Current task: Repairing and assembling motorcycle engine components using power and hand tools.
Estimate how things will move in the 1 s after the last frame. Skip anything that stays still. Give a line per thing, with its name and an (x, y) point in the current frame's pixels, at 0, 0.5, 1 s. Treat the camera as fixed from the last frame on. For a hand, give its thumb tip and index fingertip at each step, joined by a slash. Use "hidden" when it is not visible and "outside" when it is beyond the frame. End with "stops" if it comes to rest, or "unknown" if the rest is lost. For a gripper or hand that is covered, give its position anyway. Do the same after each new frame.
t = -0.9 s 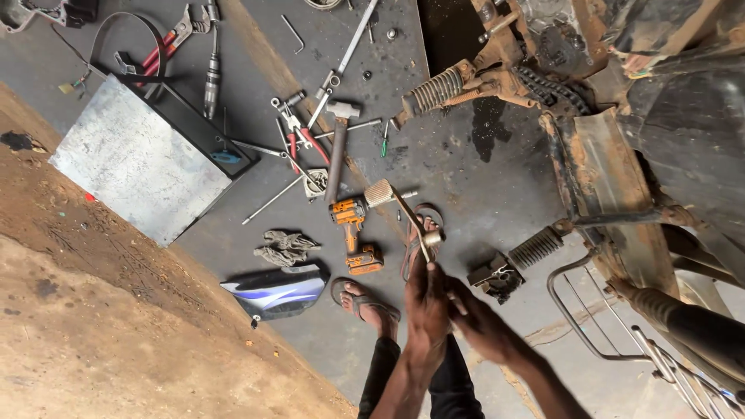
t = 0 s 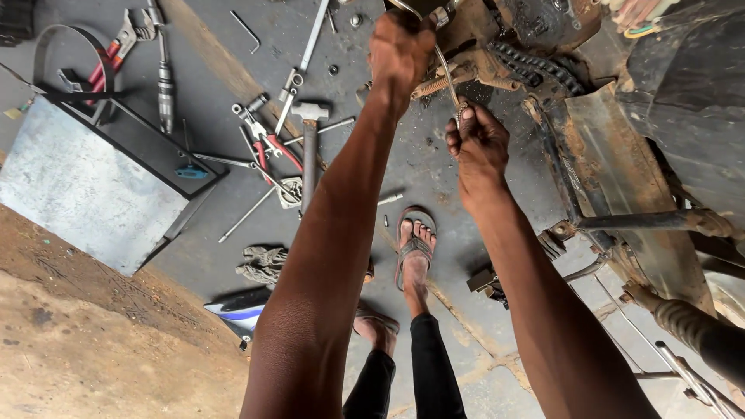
left hand: (426, 22)/(417, 13) (429, 30)/(428, 20) (424, 33)/(413, 35)
right hand: (463, 108)/(453, 103) (468, 99)/(459, 101) (482, 91)/(473, 99)

